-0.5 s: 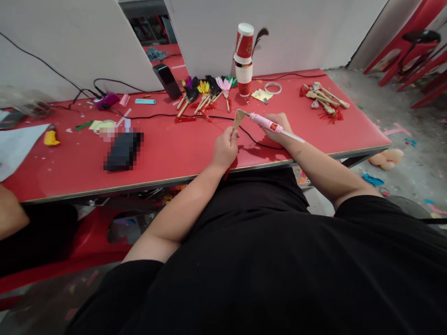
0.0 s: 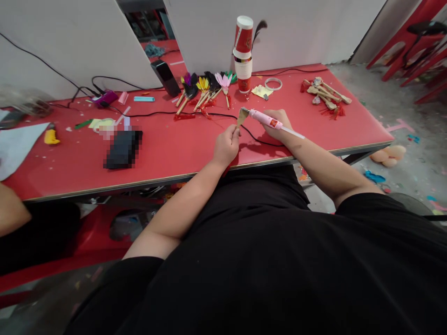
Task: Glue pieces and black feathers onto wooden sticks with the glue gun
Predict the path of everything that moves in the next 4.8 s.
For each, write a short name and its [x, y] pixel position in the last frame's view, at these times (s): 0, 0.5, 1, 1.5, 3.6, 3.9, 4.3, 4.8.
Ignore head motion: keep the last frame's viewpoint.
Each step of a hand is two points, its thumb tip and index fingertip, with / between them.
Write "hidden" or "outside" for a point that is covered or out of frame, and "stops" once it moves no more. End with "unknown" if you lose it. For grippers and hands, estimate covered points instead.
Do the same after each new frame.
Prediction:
pink hot glue gun: [268, 121] [283, 103] [266, 127] [261, 128] [270, 123] [269, 124] [271, 122] [276, 120]
right hand: [257, 120]/[263, 127] [270, 109]/[273, 115] [263, 131]/[261, 129] [261, 133]/[260, 129] [258, 125]/[264, 129] [261, 128]/[267, 127] [260, 123]/[270, 126] [262, 120]/[267, 126]

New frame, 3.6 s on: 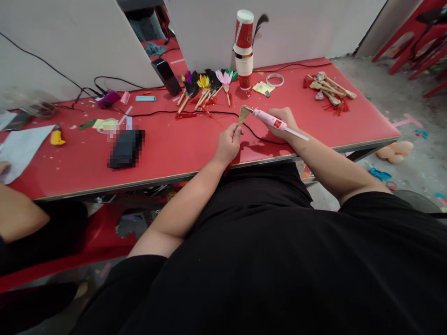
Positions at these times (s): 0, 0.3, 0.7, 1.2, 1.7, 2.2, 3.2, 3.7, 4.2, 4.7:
right hand: [259, 122]/[265, 127] [262, 125]/[268, 125] [261, 121]/[271, 124] [264, 117]/[268, 124] [266, 131]/[265, 126] [262, 126]/[268, 125] [263, 129]/[263, 128] [259, 116]/[263, 121] [254, 127]/[264, 132] [259, 126]/[265, 129]

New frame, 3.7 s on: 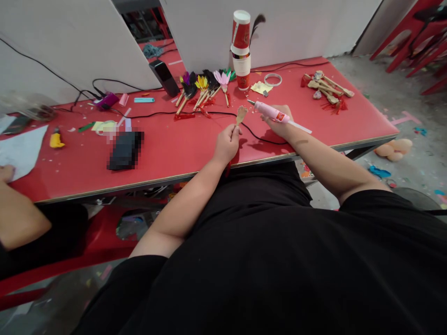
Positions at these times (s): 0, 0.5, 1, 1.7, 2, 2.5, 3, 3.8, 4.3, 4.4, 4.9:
pink hot glue gun: [273, 114] [266, 127] [269, 124] [276, 116] [265, 127] [258, 128] [261, 122] [261, 126] [260, 125] [260, 125] [267, 120]
right hand: [258, 116]/[262, 121] [253, 127]/[263, 131] [258, 126]/[264, 129] [260, 120]/[261, 122] [259, 133]/[262, 129] [256, 133]/[260, 126] [261, 128]/[261, 122] [259, 132]/[260, 124] [259, 131]/[259, 124] [260, 131]/[259, 124] [263, 125]/[265, 123]

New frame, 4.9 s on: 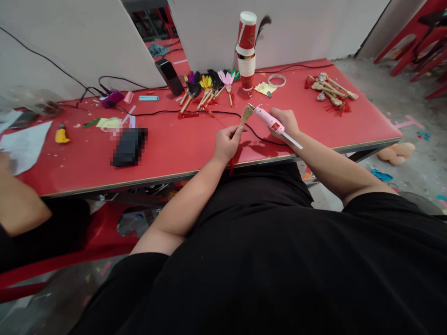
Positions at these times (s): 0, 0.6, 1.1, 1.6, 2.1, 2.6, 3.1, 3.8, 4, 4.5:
pink hot glue gun: [270, 121] [271, 123] [274, 119] [280, 114] [279, 117] [274, 122] [270, 129] [267, 131] stops
right hand: [265, 125]/[268, 124] [262, 126]/[270, 128] [261, 121]/[269, 127] [263, 115]/[269, 121] [263, 118]/[275, 124] [272, 122]/[269, 120] [269, 119]/[270, 124] [274, 125]/[271, 127] [271, 127]/[270, 128] [272, 128]/[271, 131]

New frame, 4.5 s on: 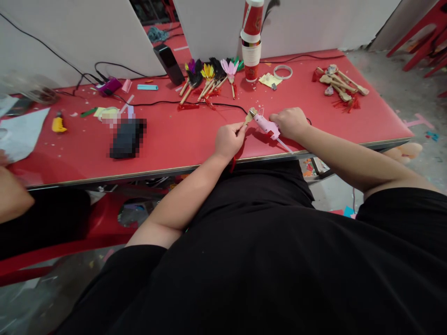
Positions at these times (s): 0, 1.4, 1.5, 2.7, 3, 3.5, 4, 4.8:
pink hot glue gun: [268, 127] [274, 126] [274, 126] [282, 127] [280, 130] [282, 129] [283, 125] [284, 132]
right hand: [275, 124]/[274, 126] [280, 124]/[280, 126] [279, 124]/[279, 125] [284, 133]/[283, 129] [282, 134]/[284, 132] [282, 133]/[282, 128] [282, 129]/[283, 125] [280, 130]/[283, 130]

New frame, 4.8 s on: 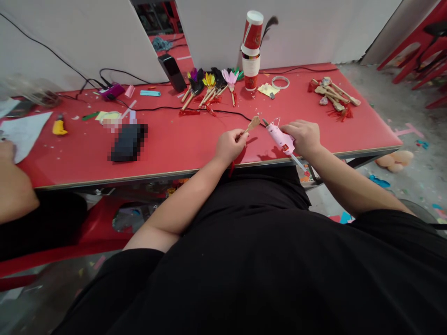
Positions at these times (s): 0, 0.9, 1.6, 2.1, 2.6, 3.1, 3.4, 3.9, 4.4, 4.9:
pink hot glue gun: [281, 139] [251, 86] [244, 108] [249, 105] [243, 105] [246, 107] stops
wooden stick with red tassel: [246, 131] hidden hidden [213, 126] stops
left hand: [247, 135]/[248, 139] [239, 97]/[249, 127] [235, 101]/[238, 130] [250, 112]/[250, 123] [245, 107]/[239, 125] [248, 113]/[240, 126] stops
right hand: [278, 137]/[280, 137] [245, 71]/[242, 109] [243, 115]/[237, 134] [232, 123]/[239, 129] [271, 105]/[276, 105] [265, 110]/[274, 106] [267, 100]/[276, 100] [270, 102]/[274, 102] [267, 103]/[270, 101] [267, 97]/[275, 98]

